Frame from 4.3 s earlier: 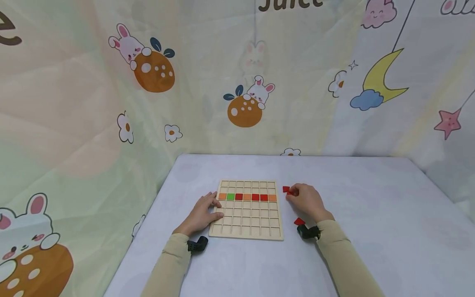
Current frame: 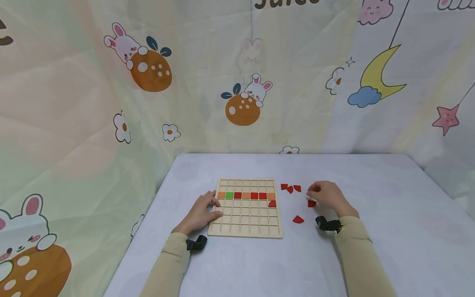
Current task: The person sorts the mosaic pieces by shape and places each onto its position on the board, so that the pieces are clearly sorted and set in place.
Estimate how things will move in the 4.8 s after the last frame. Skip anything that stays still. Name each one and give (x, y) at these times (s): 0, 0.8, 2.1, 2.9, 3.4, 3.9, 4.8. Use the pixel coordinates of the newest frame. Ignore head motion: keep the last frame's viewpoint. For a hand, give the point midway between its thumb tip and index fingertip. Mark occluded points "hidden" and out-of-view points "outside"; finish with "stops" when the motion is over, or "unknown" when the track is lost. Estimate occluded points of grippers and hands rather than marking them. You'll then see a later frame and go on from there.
red quarter-circle mosaic piece: (312, 204) (305, 200) (295, 198) (277, 196) (268, 198) (263, 203) (263, 203)
right hand: (310, 194) (307, 204) (297, 202) (280, 199) (270, 200) (266, 204) (265, 205)

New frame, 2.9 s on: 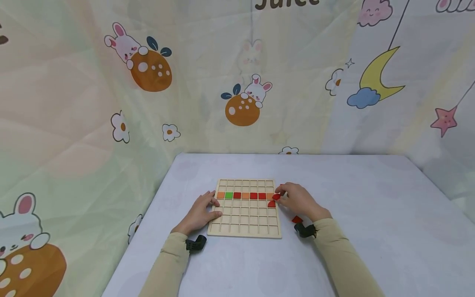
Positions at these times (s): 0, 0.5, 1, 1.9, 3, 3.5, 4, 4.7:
red quarter-circle mosaic piece: (277, 196) (268, 199) (263, 203) stops
right hand: (279, 199) (270, 200) (265, 204) (264, 206) (296, 188) (298, 189) (298, 194) (298, 196)

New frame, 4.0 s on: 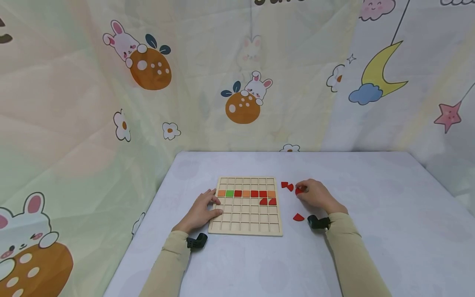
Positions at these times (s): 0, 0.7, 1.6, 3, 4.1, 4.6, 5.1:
red quarter-circle mosaic piece: (299, 191) (296, 192) (279, 189) (257, 197) (255, 201) stops
right hand: (299, 192) (299, 194) (282, 192) (259, 200) (256, 203) (269, 191) (289, 185)

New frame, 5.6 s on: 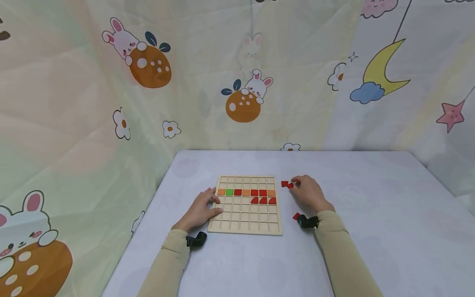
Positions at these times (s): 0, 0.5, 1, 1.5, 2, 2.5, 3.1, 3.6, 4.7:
red quarter-circle mosaic piece: (290, 186) (290, 189) (289, 189) (289, 190) (289, 189) (280, 186) (264, 191) (257, 193) (246, 199)
right hand: (294, 187) (293, 190) (291, 191) (291, 193) (292, 192) (283, 188) (268, 193) (259, 196) (248, 200)

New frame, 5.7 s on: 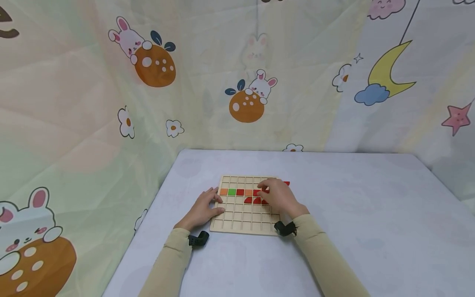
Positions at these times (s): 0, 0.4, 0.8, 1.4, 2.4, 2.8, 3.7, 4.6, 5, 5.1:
red quarter-circle mosaic piece: (287, 183) (287, 183) (287, 184) (286, 184) (285, 190) (285, 189) (285, 187) (268, 186) (262, 191) (260, 191)
right hand: (260, 192) (275, 184) (285, 182) (286, 187) (289, 189) (286, 192) (288, 189) (270, 188) (262, 193) (260, 194)

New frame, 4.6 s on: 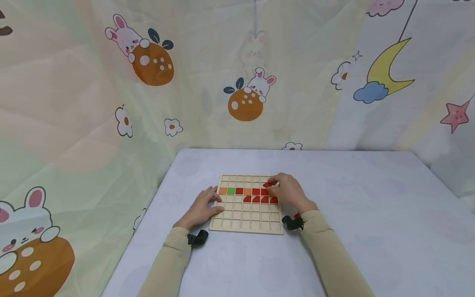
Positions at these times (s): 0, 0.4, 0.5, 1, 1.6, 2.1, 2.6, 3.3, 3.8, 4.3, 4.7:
red quarter-circle mosaic piece: (267, 185) (261, 189) (259, 190) (250, 193) (240, 195) (239, 198) stops
right hand: (269, 187) (261, 192) (259, 193) (251, 195) (241, 197) (241, 200) (240, 200) (240, 200) (253, 198) (273, 193) (292, 198)

